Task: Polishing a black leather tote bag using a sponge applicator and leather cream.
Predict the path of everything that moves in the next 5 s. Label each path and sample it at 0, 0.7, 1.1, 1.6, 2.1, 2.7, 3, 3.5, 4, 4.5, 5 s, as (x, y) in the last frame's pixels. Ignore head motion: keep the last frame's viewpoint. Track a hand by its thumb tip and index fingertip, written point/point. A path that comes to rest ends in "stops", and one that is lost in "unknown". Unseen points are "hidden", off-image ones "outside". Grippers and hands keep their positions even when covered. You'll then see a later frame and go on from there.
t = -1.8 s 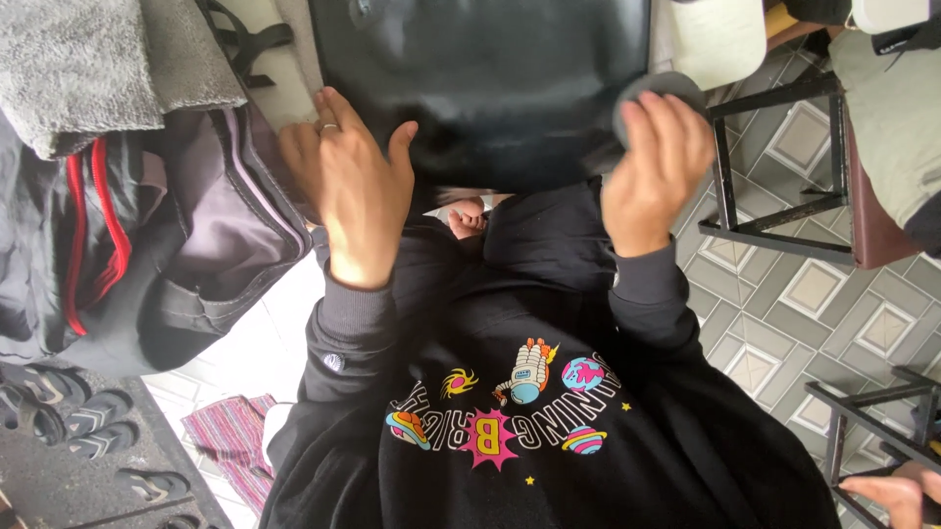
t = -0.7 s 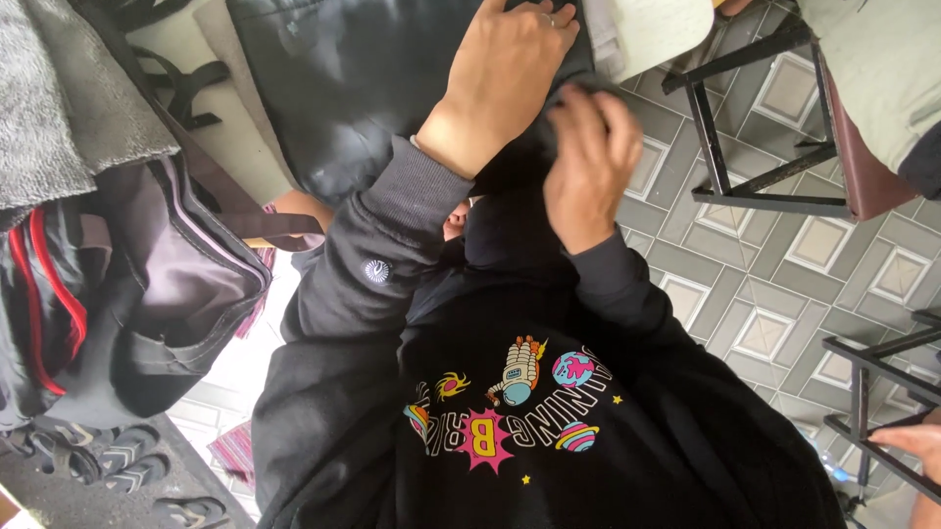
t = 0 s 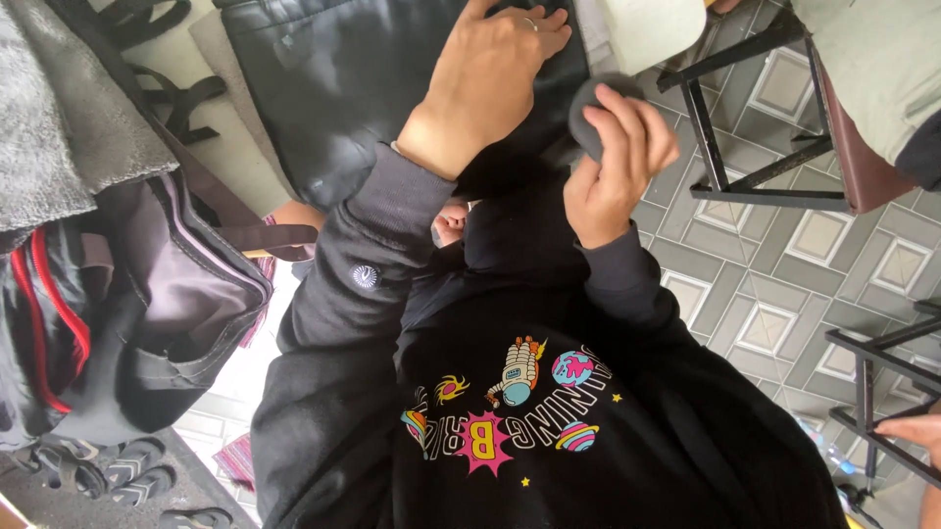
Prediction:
round gray sponge applicator: (606, 115) (597, 134) (585, 147) (588, 120) (569, 126) (557, 130) (531, 145) (572, 123) (532, 134) (546, 118) (529, 126)
left hand: (521, 49)/(553, 30) (517, 51)/(544, 27) (523, 45)/(544, 26) (520, 48)/(542, 25) (525, 51)/(550, 35) (520, 50)/(548, 32) (518, 52)/(553, 32) (522, 50)/(552, 25) (502, 66)/(555, 29) (505, 72)/(539, 38) (391, 241)/(361, 215)
right hand: (590, 135)/(584, 114) (581, 147)/(574, 128) (572, 167)/(560, 142) (571, 143)/(564, 113) (561, 150)/(551, 116) (540, 147)/(529, 125) (512, 164)/(500, 145) (556, 155)/(545, 117) (521, 161)/(502, 136) (537, 151)/(517, 118) (512, 160)/(496, 125)

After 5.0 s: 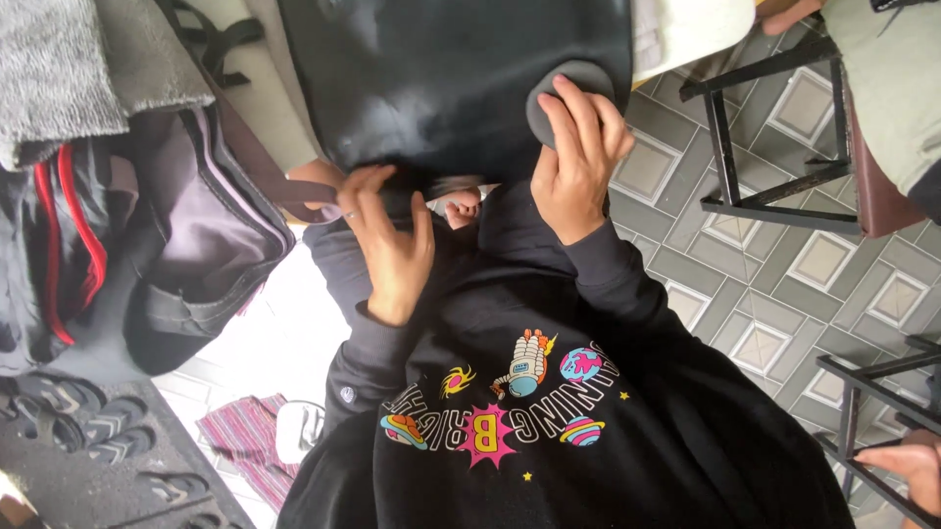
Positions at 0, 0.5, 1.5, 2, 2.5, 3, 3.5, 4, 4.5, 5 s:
round gray sponge applicator: (570, 101) (508, 109) (374, 131) (370, 144) (384, 167) (380, 164) (387, 136) (431, 135) (430, 86) (408, 70)
left hand: (418, 203)/(394, 170) (401, 203)/(342, 177) (374, 205)/(359, 160) (351, 202)/(359, 157) (349, 193)/(361, 151) (348, 185)/(359, 153) (349, 184)/(360, 151) (349, 186)/(361, 153) (349, 182)/(356, 151) (356, 178)/(309, 127)
right hand: (548, 136)/(538, 96) (507, 149)/(475, 115) (377, 155)/(348, 143) (377, 160)/(344, 154) (392, 198)/(367, 196) (385, 199)/(366, 193) (397, 163)/(364, 160) (433, 167)/(409, 169) (427, 117)/(396, 105) (419, 97)/(379, 96)

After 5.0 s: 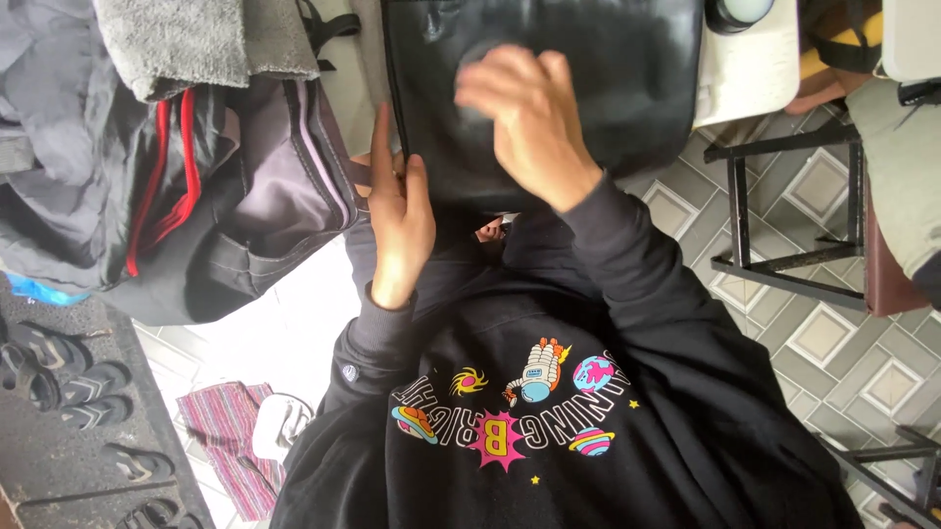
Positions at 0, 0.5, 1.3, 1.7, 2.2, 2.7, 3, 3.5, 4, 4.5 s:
round gray sponge applicator: (493, 79) (488, 49) (438, 95) (465, 69) (540, 16) (662, 3) (664, 7) (663, 8) (508, 32) (650, 104)
left hand: (415, 169)/(384, 113) (445, 149)/(415, 99) (448, 154)/(387, 99) (447, 147)/(383, 104) (443, 145)/(390, 90) stops
right hand: (496, 105)/(460, 98) (479, 80)/(463, 44) (444, 122)/(414, 95) (465, 96)/(439, 73) (529, 38)/(515, 6) (668, 34)/outside (660, 35)/outside (657, 53)/outside (512, 65)/(483, 26) (660, 122)/(677, 63)

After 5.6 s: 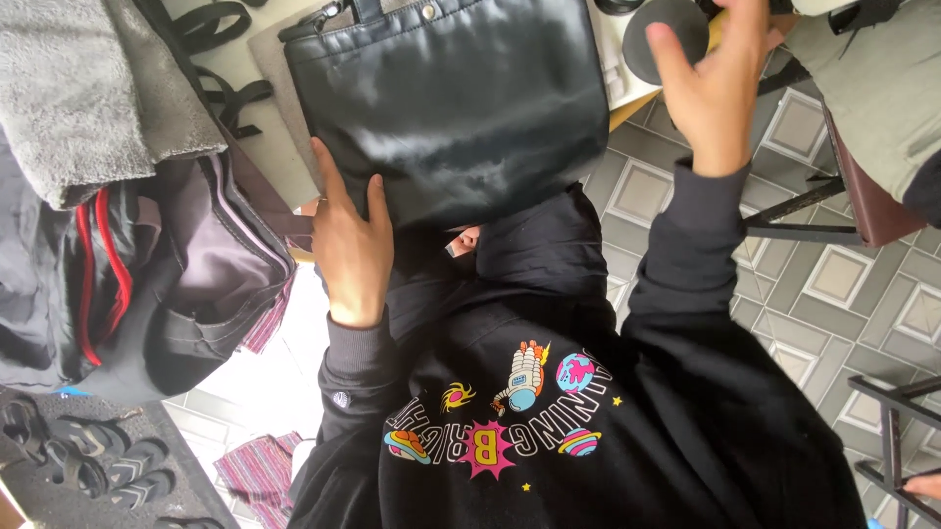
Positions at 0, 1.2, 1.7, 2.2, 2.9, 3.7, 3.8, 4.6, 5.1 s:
small leather cream jar: (619, 3) (480, 229) (462, 233) (457, 216) (458, 214) (457, 230) (455, 226) (486, 236) (489, 218)
black jar lid with yellow label: hidden (471, 243) (450, 237) (411, 222) (436, 225) (441, 232) (443, 227) (483, 234) (483, 216)
left hand: (373, 186)/(308, 146) (441, 232)/(472, 207) (427, 238)/(465, 208) (443, 242)/(392, 188) (469, 244)/(419, 194) (473, 267)/(438, 203) (469, 264)/(439, 198) (505, 263)/(472, 200) (490, 243)/(443, 142)
right hand: (659, 34)/outside (483, 263)/(469, 194) (465, 270)/(456, 201) (458, 244)/(452, 180) (450, 248)/(450, 188) (457, 260)/(451, 191) (463, 249)/(454, 192) (503, 189)/(461, 203) (509, 246)/(481, 200)

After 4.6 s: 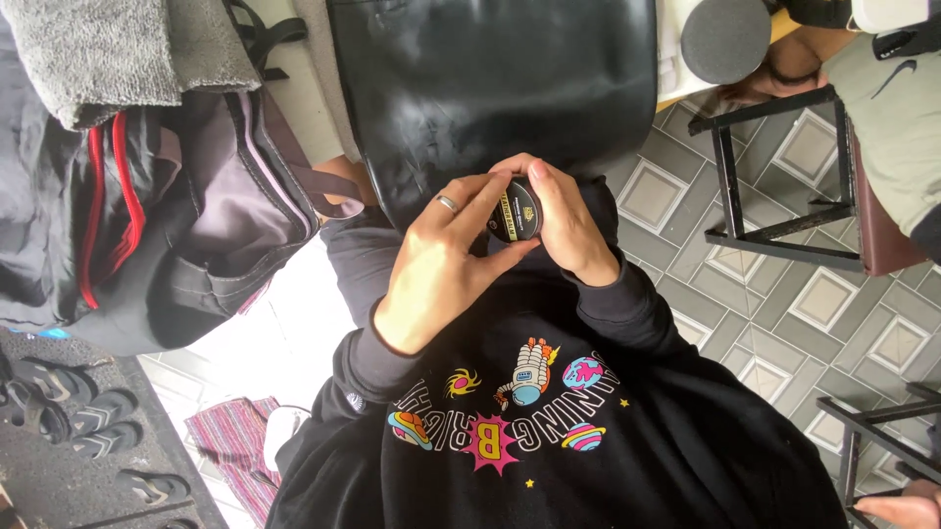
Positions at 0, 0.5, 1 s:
small leather cream jar: (516, 212) (523, 194) (765, 40)
black jar lid with yellow label: (512, 210) (516, 190) (765, 28)
left hand: (531, 243)/(509, 172) (517, 221)/(487, 104) (530, 213)/(540, 156)
right hand: (538, 165)/(489, 176) (537, 226)/(515, 174) (716, 55)/(800, 2)

